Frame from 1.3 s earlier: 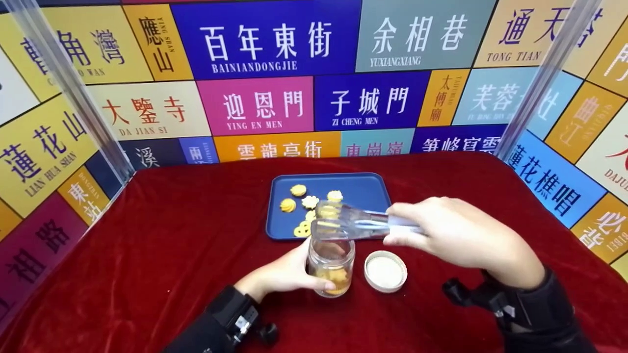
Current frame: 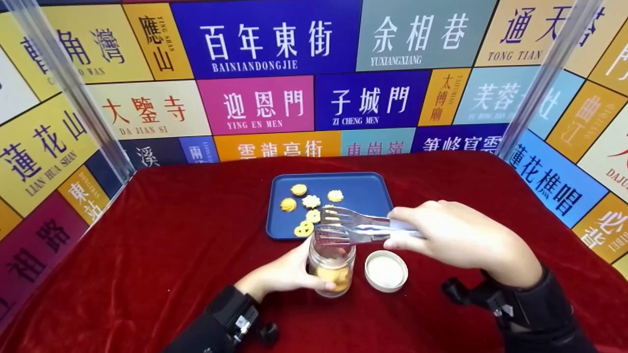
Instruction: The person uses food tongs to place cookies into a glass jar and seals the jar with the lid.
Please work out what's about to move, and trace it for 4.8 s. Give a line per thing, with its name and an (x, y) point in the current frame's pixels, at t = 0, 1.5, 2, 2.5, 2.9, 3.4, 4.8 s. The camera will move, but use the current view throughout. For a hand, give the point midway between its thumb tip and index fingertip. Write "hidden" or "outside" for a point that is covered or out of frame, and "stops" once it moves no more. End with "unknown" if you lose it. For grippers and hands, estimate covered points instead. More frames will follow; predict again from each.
metal food tongs: (367, 227) (373, 203) (359, 219) (353, 223) (352, 224) (359, 214) (365, 218)
right hand: (396, 236) (395, 213) (383, 229) (377, 234) (375, 234) (381, 221) (394, 223)

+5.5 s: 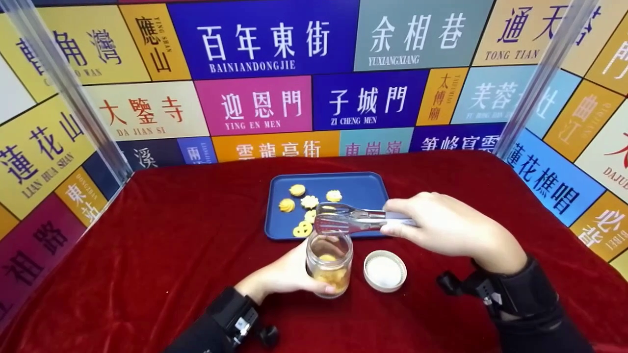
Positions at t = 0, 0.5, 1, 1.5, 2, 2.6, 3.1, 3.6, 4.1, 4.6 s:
metal food tongs: (363, 220) (365, 207) (373, 195) (361, 212) (349, 212) (368, 214) (365, 214) (362, 208) (373, 194) (375, 187)
yellow round cookie: (327, 211) (327, 211) (327, 211) (327, 211) (326, 208) (340, 214) (344, 213) (342, 209) (348, 190) (343, 184)
right hand: (391, 227) (392, 216) (396, 204) (382, 219) (369, 218) (389, 219) (383, 218) (385, 216) (393, 200) (400, 195)

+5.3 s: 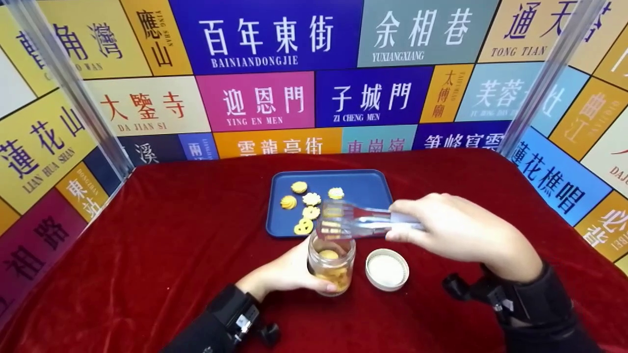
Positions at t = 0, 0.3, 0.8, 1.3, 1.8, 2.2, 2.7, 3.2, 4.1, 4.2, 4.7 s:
metal food tongs: (368, 223) (365, 228) (365, 229) (369, 213) (375, 195) (374, 197) (362, 198) (354, 194) (357, 196) (360, 198) (372, 207)
yellow round cookie: (331, 224) (330, 231) (329, 244) (328, 255) stops
yellow swirl cookie: (336, 193) (336, 193) (336, 193) (336, 193) (336, 193) (336, 193) (336, 193) (336, 191) (340, 193) (343, 195) (355, 206)
right hand: (397, 229) (395, 235) (396, 236) (397, 222) (400, 203) (395, 205) (381, 203) (373, 196) (373, 197) (377, 200) (391, 215)

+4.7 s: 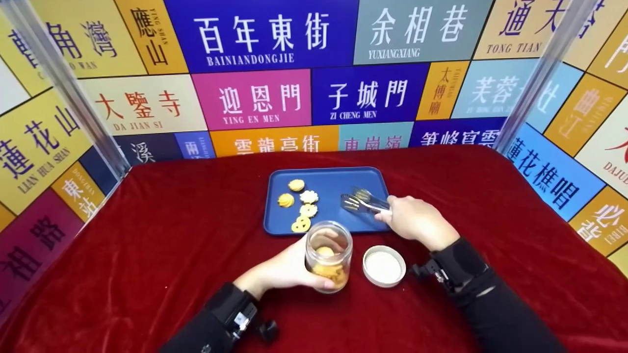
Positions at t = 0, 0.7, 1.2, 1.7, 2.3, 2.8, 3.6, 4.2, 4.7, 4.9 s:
metal food tongs: (369, 204) (374, 183) (376, 177) (376, 182) (368, 217) (366, 222) (371, 195) (348, 194) (330, 190) (327, 194)
yellow swirl cookie: (352, 203) (352, 180) (348, 171) (342, 177) (325, 253) stops
right hand: (388, 212) (396, 193) (399, 189) (402, 196) (396, 225) (394, 228) (395, 204) (369, 204) (350, 198) (347, 202)

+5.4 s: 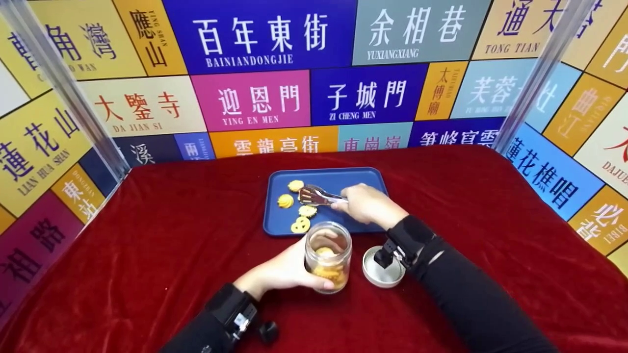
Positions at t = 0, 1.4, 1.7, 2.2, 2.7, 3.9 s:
metal food tongs: (326, 198) (366, 189) (368, 186) (372, 189) (367, 222) (370, 200)
pale flower-shaped cookie: (306, 197) (340, 185) (337, 181) (333, 184) (329, 224) (332, 247)
right hand: (345, 203) (390, 201) (392, 197) (397, 201) (402, 229) (393, 209)

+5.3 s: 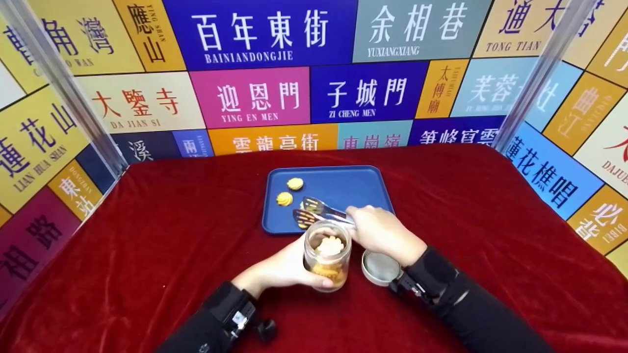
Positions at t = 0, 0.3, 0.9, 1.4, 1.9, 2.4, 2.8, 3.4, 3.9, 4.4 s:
metal food tongs: (327, 217) (330, 213) (344, 212) (363, 201) (363, 207) (355, 200) (357, 201) (367, 200) (372, 185) (376, 175)
pretzel-shaped cookie: (303, 221) (308, 218) (314, 220) (337, 217) (345, 209) (342, 202) (343, 201) (349, 200) (350, 182) (348, 172)
right hand: (356, 222) (357, 220) (365, 220) (386, 213) (384, 212) (376, 209) (376, 209) (388, 207) (393, 196) (398, 188)

